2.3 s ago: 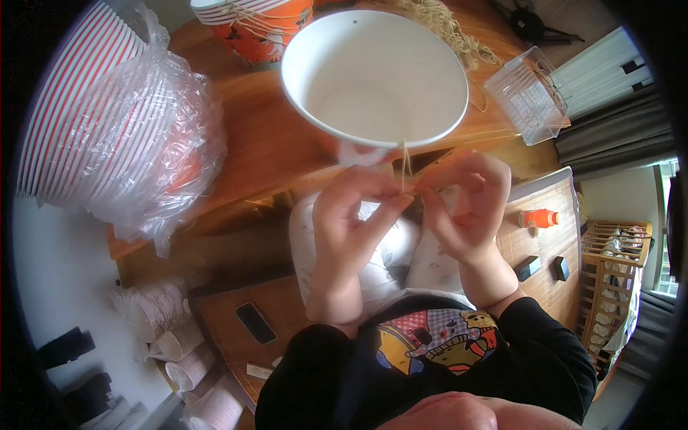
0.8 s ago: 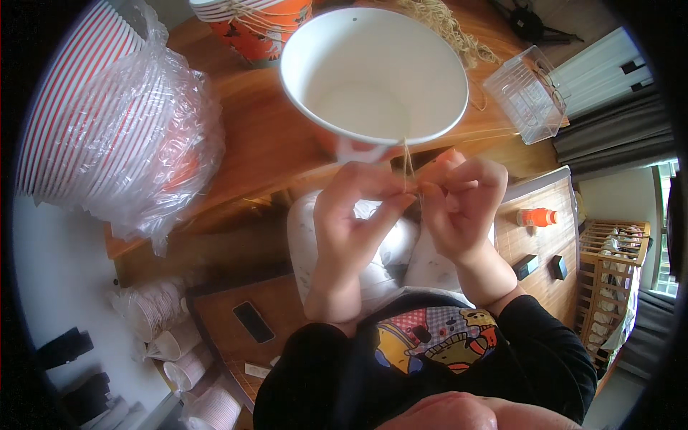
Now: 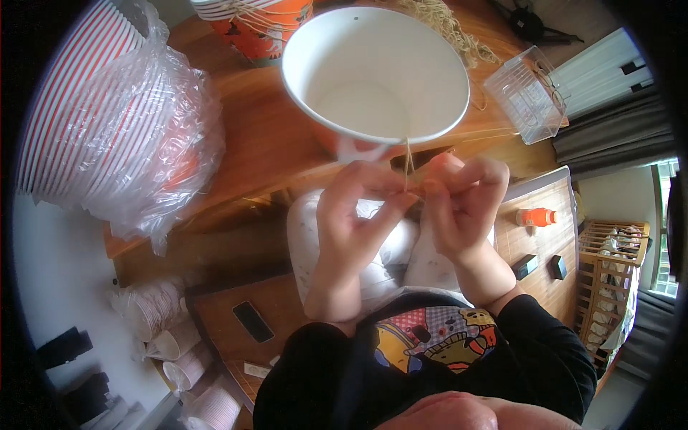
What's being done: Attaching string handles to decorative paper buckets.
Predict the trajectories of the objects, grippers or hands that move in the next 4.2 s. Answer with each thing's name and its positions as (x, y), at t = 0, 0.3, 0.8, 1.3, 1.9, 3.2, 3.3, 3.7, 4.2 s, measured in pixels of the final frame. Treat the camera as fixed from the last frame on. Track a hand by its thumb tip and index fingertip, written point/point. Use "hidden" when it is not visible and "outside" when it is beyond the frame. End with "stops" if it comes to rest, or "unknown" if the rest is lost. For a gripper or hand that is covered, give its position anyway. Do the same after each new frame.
left hand: (408, 196)/(399, 183) (407, 196)/(399, 183) (406, 197)/(400, 180) (410, 203)/(403, 155) (415, 200)/(416, 185) (421, 208)/(420, 191) (420, 207)/(420, 192) (387, 192)/(389, 178) (372, 198)/(372, 189)
right hand: (424, 183)/(457, 173) (425, 185)/(459, 175) (421, 185)/(456, 176) (419, 187)/(456, 181) (420, 193)/(455, 188) (426, 205)/(441, 211) (426, 201)/(443, 208) (422, 183)/(448, 189) (401, 187)/(395, 187)

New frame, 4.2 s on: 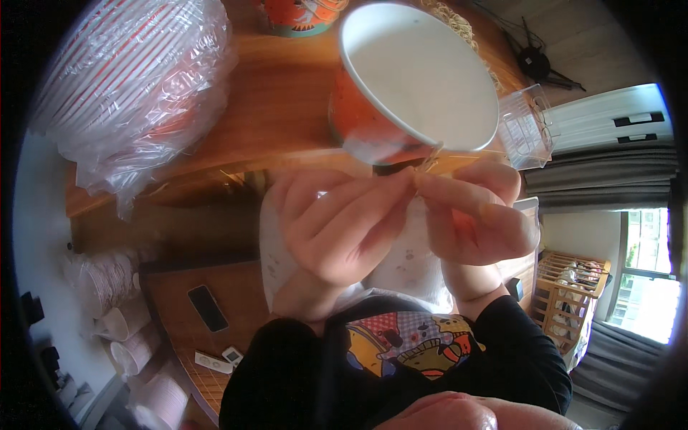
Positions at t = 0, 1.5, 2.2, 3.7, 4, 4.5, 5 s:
piece of tan twine: (421, 169) (418, 174) (415, 180) (406, 179) (408, 184) (421, 173) (431, 181)
left hand: (381, 191)/(390, 180) (393, 199)/(398, 181) (384, 194)/(385, 172) (395, 193)/(391, 179) (397, 194)/(394, 181) (402, 197)/(401, 190) (405, 196)/(409, 189)
right hand: (417, 185)/(422, 182) (407, 195)/(448, 213) (414, 192)/(426, 196) (410, 192)/(431, 206) (412, 195)/(424, 187) (418, 197)/(430, 177) (426, 197)/(476, 209)

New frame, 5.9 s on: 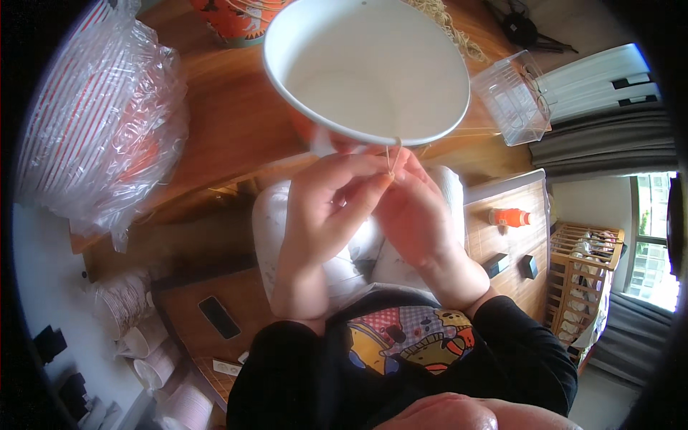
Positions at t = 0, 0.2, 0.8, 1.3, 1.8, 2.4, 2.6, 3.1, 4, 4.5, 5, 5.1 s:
orange paper bucket with white interior: (365, 75) (367, 77) (370, 75) (377, 72) (368, 72) (365, 69) (359, 65) (356, 66) (352, 70) (354, 79) stops
piece of tan twine: (391, 170) (390, 167) (389, 160) (392, 159) (405, 172) (398, 180) (377, 168) (389, 169) (395, 173) (411, 175) (404, 171) (403, 171)
left hand: (384, 182)/(388, 164) (380, 178)/(384, 160) (386, 172)/(383, 159) (387, 169)/(386, 158) (399, 178)/(399, 171) (376, 165)/(377, 160) (354, 154)/(356, 150) (376, 167)/(377, 165) (378, 164)/(385, 161) (411, 185)/(410, 185) stops
right hand: (398, 164)/(401, 158) (398, 160)/(404, 153) (398, 162)/(403, 152) (403, 162)/(411, 152) (407, 197)/(437, 174) (409, 211)/(449, 196) (413, 227)/(453, 209) (401, 199)/(441, 172) (419, 184)/(464, 164) (438, 180)/(459, 156) (472, 190)/(485, 175) (465, 195)/(479, 178)

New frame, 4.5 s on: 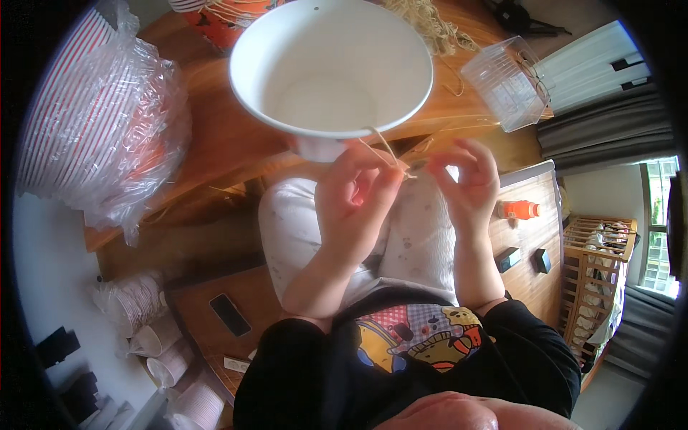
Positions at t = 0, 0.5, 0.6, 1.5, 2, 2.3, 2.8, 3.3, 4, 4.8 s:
piece of tan twine: (394, 160) (388, 157) (388, 157) (386, 168) (386, 178) (402, 176) (404, 178) (397, 181) (377, 208) (380, 198)
left hand: (395, 169)/(394, 169) (404, 172)/(400, 173) (401, 172)/(398, 171) (383, 174)/(400, 180) (388, 181)/(391, 173) (393, 199)/(391, 187) (398, 193)/(401, 193) (394, 190)/(399, 180) (349, 152)/(356, 173) (339, 149)/(360, 144)
right hand: (431, 168)/(450, 143) (464, 175)/(477, 159) (457, 180)/(470, 162) (463, 154)/(472, 129) (406, 223)/(399, 213) (422, 223)/(413, 216) (414, 223)/(410, 218) (402, 230)/(403, 229) (396, 271)/(396, 267) (401, 258)/(404, 255)

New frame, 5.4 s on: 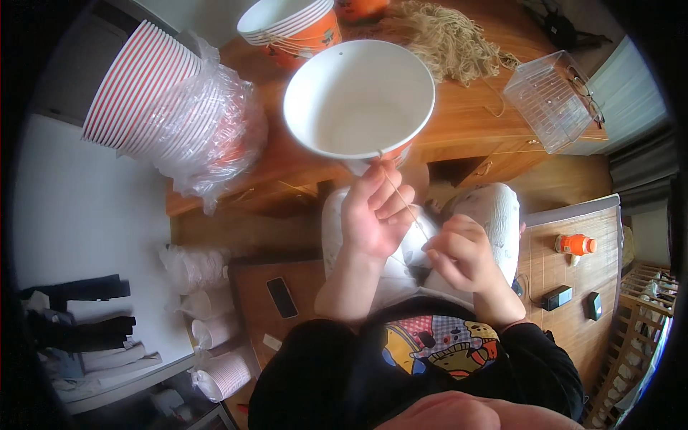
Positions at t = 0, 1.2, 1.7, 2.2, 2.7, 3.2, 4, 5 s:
orange paper bucket with white interior: (359, 104) (362, 100) (361, 102) (362, 104) (362, 107) (362, 107) (414, 174) (430, 335)
piece of tan twine: (406, 204) (408, 212) (406, 212) (412, 208) (418, 198) (416, 206) (496, 307) (434, 322)
left hand: (368, 167)/(381, 166) (371, 156)/(386, 157) (373, 159)/(388, 162) (373, 165)/(386, 168) (370, 169)/(367, 150) (382, 163)/(381, 148) (395, 260)/(402, 257) (337, 353)/(339, 348)
right hand: (430, 252)/(431, 251) (427, 263)/(428, 260) (424, 269)/(425, 265) (434, 262)/(435, 259) (442, 254)/(442, 252) (441, 259)/(442, 256) (556, 354)/(543, 331) (546, 259)/(531, 270)

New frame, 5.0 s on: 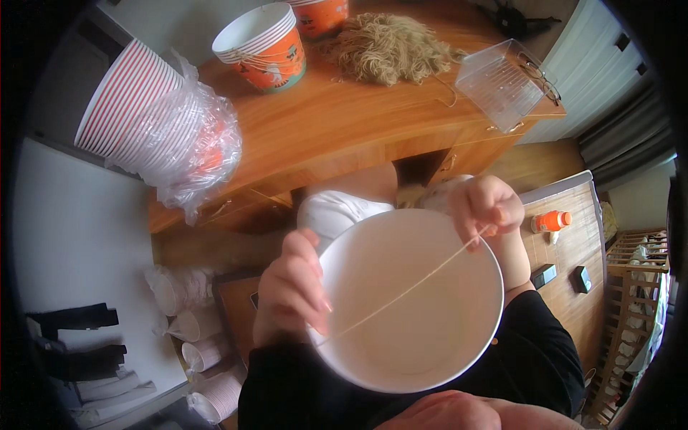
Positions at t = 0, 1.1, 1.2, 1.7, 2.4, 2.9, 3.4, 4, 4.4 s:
orange paper bucket with white interior: (404, 300) (404, 94) (397, 85) (375, 78) stops
piece of tan twine: (407, 290) (427, 106) (413, 96) (386, 86) (444, 93) (443, 95) (444, 99) (444, 95) (431, 95)
left hand: (317, 329)/(320, 328) (295, 145)/(308, 135) (307, 159)/(325, 154) (406, 226)/(419, 187) (415, 147)/(433, 146) (405, 144)/(419, 161) (410, 135)/(446, 137) (385, 137)/(398, 157) (412, 157)/(417, 183)
right hand: (503, 211)/(494, 228) (464, 157)/(464, 167) (436, 148)/(438, 157) (389, 136)/(393, 137) (457, 136)/(462, 132) (451, 139)/(456, 135) (454, 140)/(465, 136) (457, 147)/(464, 137) (430, 154)/(432, 129)

